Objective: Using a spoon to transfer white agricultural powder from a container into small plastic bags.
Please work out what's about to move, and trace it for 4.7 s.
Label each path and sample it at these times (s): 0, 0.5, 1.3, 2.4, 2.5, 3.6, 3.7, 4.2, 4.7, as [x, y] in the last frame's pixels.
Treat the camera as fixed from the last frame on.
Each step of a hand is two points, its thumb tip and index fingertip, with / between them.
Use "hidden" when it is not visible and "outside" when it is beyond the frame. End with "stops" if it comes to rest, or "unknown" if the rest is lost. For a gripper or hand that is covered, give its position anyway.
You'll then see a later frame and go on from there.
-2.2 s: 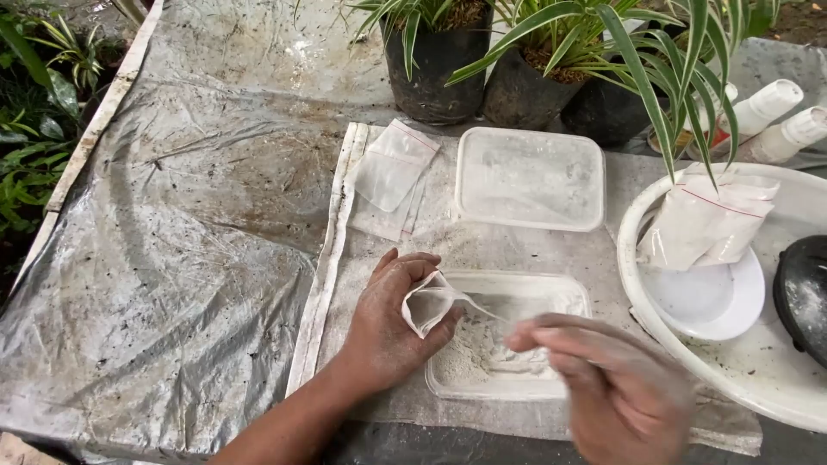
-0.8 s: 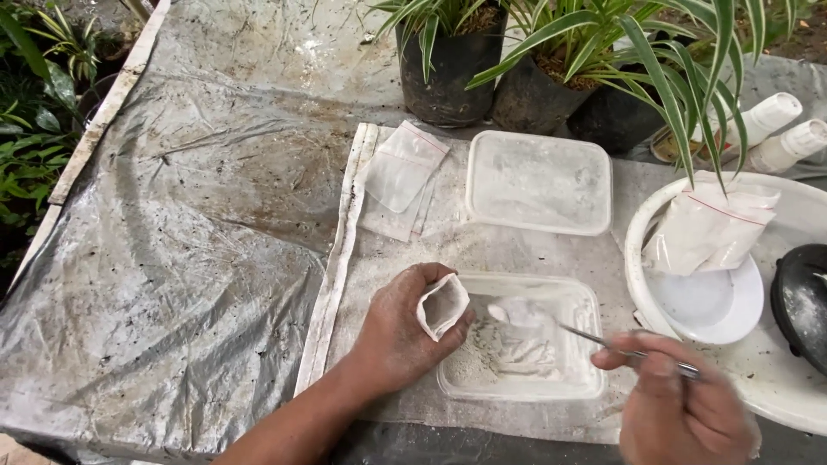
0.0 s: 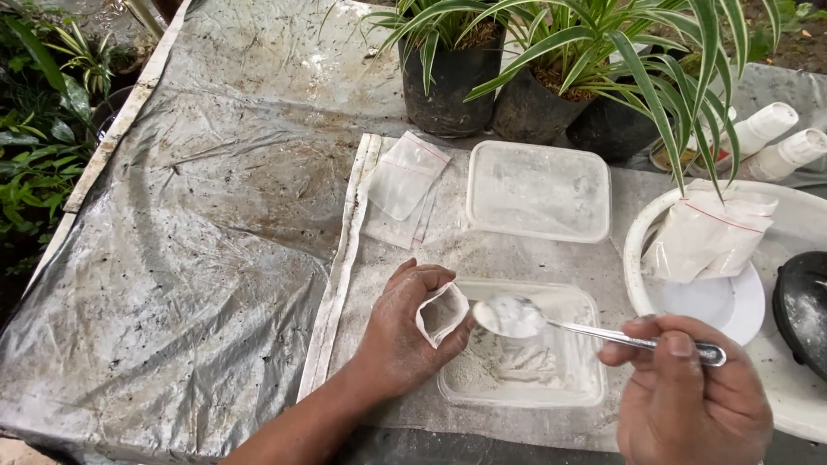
metal spoon: [594, 332] [587, 340] [589, 333] [585, 342] [594, 344] [578, 344] [588, 346] [580, 355] [582, 355]
right hand: [675, 334]/[661, 325] [669, 373]/[655, 353] [661, 338]/[650, 326] [654, 343]/[638, 336] [680, 353]/[656, 345] [650, 346]/[626, 343] [664, 357]/[647, 351] [630, 360]/[612, 355] [646, 351]/[626, 343]

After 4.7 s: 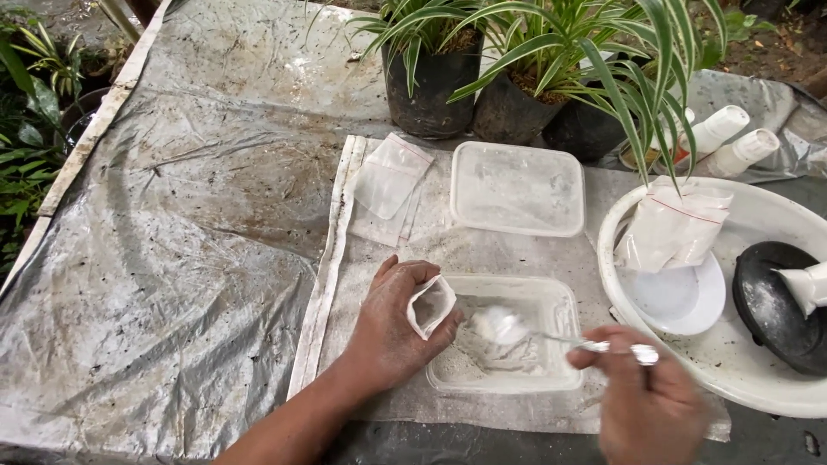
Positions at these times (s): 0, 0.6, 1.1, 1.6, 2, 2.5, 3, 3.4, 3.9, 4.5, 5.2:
metal spoon: [562, 340] [559, 326] [523, 332] [567, 332] [554, 329] [523, 325] [494, 329] [528, 324] [480, 344] [545, 329] [561, 339]
small open plastic zip bag: [430, 307] [427, 309] [424, 306] [428, 308] [422, 303] [423, 301] [425, 305] [416, 295] [418, 296] [421, 300] [425, 302]
left hand: [461, 317]/[437, 279] [454, 324]/[438, 281] [452, 314]/[435, 280] [455, 323]/[438, 280] [453, 308]/[432, 278] [451, 306]/[434, 280] [452, 319]/[434, 278] [440, 299]/[422, 278] [445, 300]/[429, 281] [447, 304]/[432, 267] [452, 310]/[432, 276]
right hand: [619, 333]/[602, 327] [627, 361]/[621, 338] [566, 331]/[550, 326] [646, 354]/[626, 339] [629, 360]/[618, 340] [562, 323]/[544, 318] [547, 373]/[526, 352] [561, 352]/[547, 331] [505, 373]/[492, 352] [606, 330]/[584, 329] [638, 361]/[621, 346]

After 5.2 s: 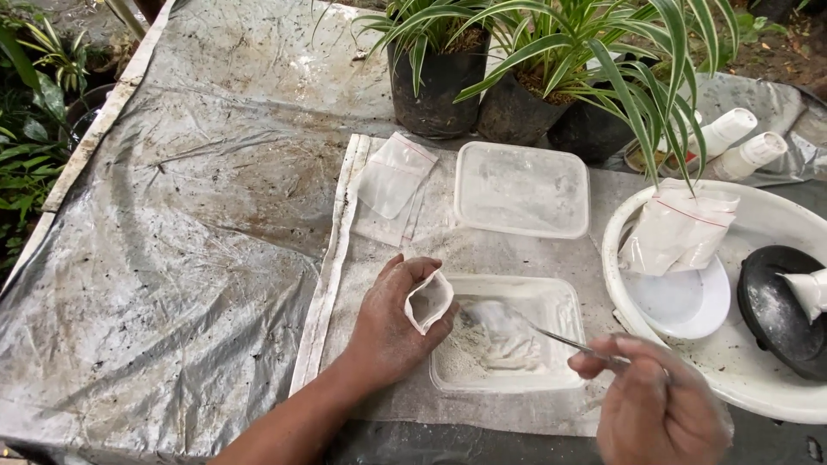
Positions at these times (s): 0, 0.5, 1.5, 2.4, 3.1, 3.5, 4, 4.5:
metal spoon: [566, 341] [531, 336] [532, 337] [594, 357] [589, 363] [597, 366] [558, 365] [535, 360]
right hand: [644, 364]/[627, 349] [580, 331]/[563, 326] [576, 344]/[556, 338] [648, 360]/[631, 353] [642, 360]/[631, 349] [637, 357]/[624, 346] [582, 361]/[574, 335] [555, 356]/[558, 336]

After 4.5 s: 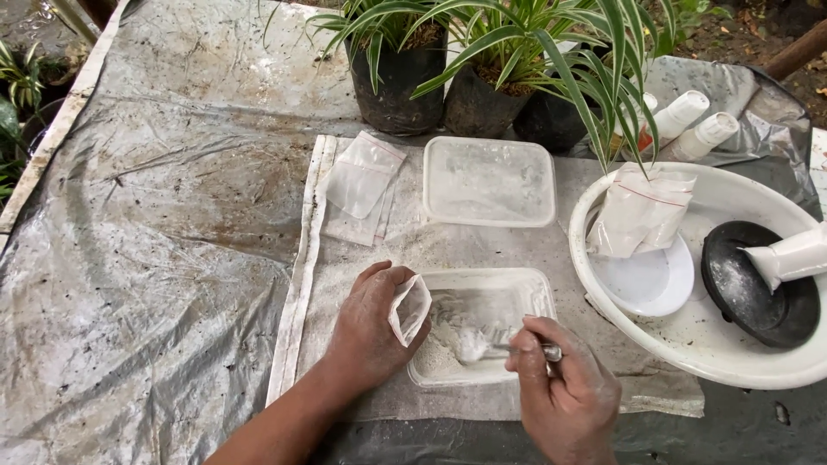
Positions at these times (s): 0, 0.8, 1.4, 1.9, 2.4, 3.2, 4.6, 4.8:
metal spoon: [507, 347] [532, 319] [494, 316] [482, 305] [500, 313] [521, 316] [528, 314] [523, 323]
small open plastic zip bag: [411, 310] [404, 305] [405, 305] [399, 297] [399, 297] [402, 299] [406, 305] [408, 303]
right hand: [525, 342]/[527, 322] [586, 311]/[580, 301] [567, 365]/[541, 342] [518, 310]/[499, 303] [543, 309]/[532, 296] [590, 341]/[578, 318] [605, 343]/[590, 317] [570, 326]/[550, 318]

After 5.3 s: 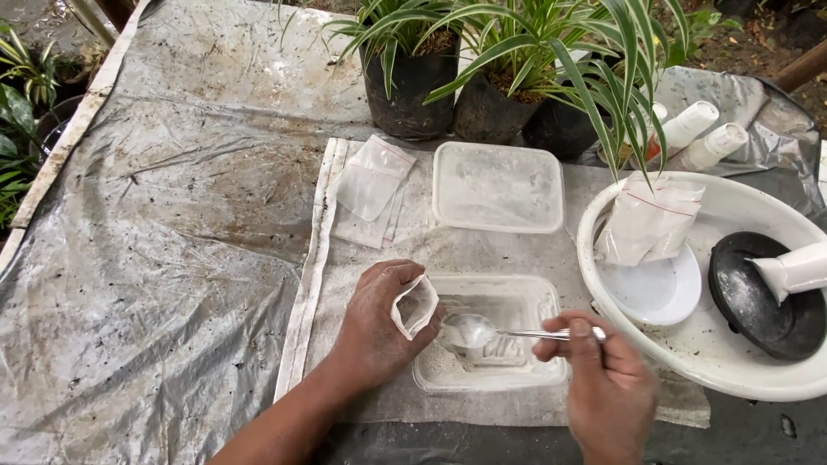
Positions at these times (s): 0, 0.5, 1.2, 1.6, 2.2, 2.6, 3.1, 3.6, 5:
metal spoon: [522, 333] [495, 318] [523, 342] [534, 347] [494, 307] [540, 318] [516, 327] [476, 324] [524, 321]
right hand: [578, 320]/[560, 318] [552, 343]/[534, 328] [572, 330]/[556, 322] [581, 327]/[561, 322] [549, 323]/[527, 315] [606, 313]/[587, 312] [564, 309]/[550, 306] [527, 349]/[510, 329] [586, 358]/[577, 341]

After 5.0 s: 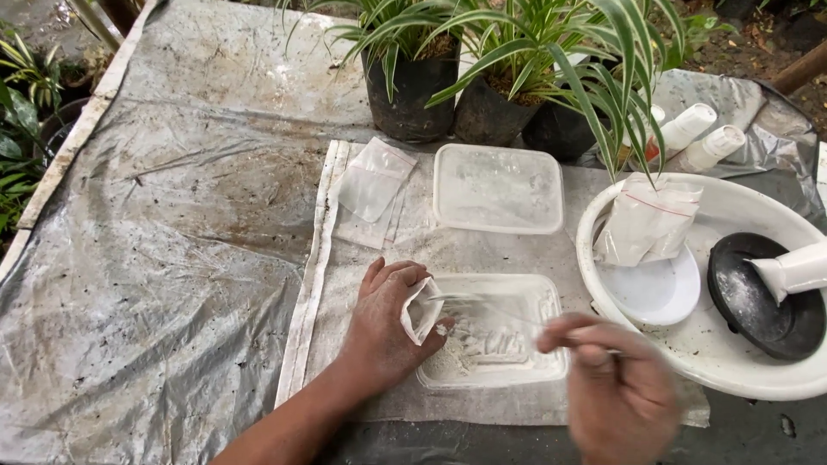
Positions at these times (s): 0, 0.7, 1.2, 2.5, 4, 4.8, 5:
metal spoon: [523, 320] [540, 346] [537, 343] [506, 329] [503, 316] [532, 315] [494, 319]
left hand: [451, 325]/[427, 277] [443, 333]/[426, 276] [446, 331]/[425, 274] [443, 312]/[425, 289] [431, 316]/[424, 280] [441, 311]/[424, 285] [438, 313]/[423, 284]
right hand: [585, 357]/[576, 340] [591, 354]/[583, 347] [580, 355]/[576, 345] [542, 319]/[535, 311] [548, 302]/[537, 297] [585, 315]/[577, 307] [532, 312]/[521, 306]

